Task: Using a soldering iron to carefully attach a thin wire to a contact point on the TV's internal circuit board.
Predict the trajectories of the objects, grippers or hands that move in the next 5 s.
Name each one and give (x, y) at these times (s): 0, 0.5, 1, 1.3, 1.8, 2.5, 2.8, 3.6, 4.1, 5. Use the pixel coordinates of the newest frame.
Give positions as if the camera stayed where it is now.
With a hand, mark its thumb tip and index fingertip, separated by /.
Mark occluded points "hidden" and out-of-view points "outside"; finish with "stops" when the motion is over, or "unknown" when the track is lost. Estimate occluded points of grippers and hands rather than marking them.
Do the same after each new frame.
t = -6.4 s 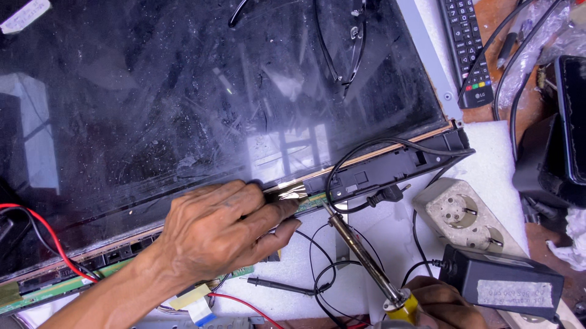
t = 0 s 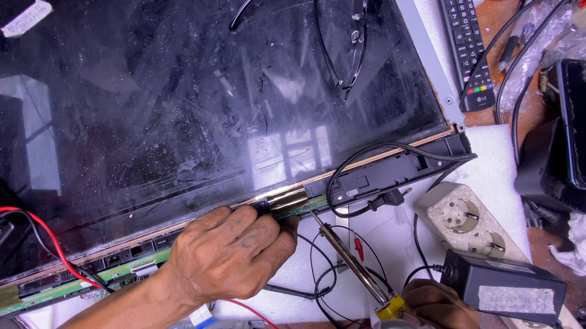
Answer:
soldering iron with yellow collar: hidden hidden (391, 304) (400, 299) outside outside outside outside hidden (248, 306)
left hand: (290, 219)/(270, 250) (290, 222)/(272, 250) (295, 220)/(275, 248) (337, 270)/(283, 281) outside outside outside outside outside outside/(387, 304)

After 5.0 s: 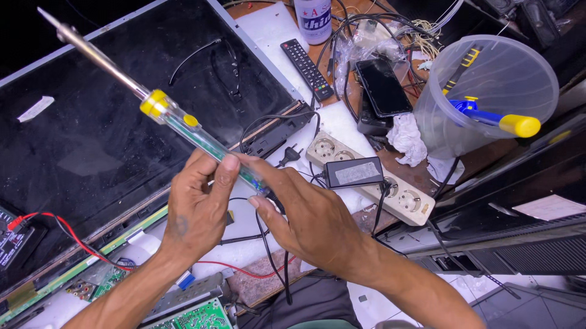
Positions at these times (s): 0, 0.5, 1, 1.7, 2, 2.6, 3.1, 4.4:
soldering iron with yellow collar: (163, 110) outside outside outside outside outside outside hidden
thinner can with blue cap: (313, 19) (313, 19) (313, 19) (313, 19) (313, 19) (319, 18) (325, 40) (283, 59)
left hand: (235, 161)/(251, 163) (254, 86)/(292, 88) (320, 71)/(315, 38) (322, 25)/outside (319, 23)/outside (332, 25)/outside (333, 56)/(306, 4) (168, 235)/(184, 210)
right hand: (253, 203)/(247, 161) (357, 19)/outside outside outside outside outside outside (248, 218)/(250, 206)

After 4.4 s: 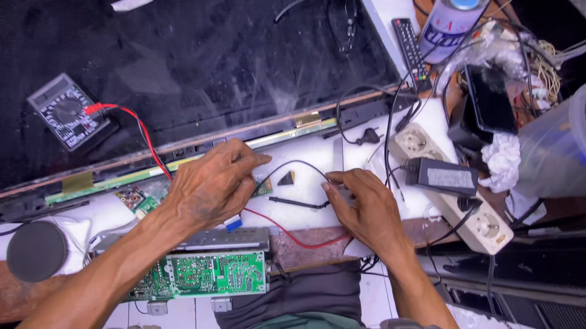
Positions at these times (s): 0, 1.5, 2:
thinner can with blue cap: (450, 27) (454, 9) outside
left hand: (244, 176)/(267, 156) (336, 176)/(359, 170) (326, 178)/(358, 171)
right hand: (328, 187)/(330, 176) (425, 16)/outside (431, 11)/outside

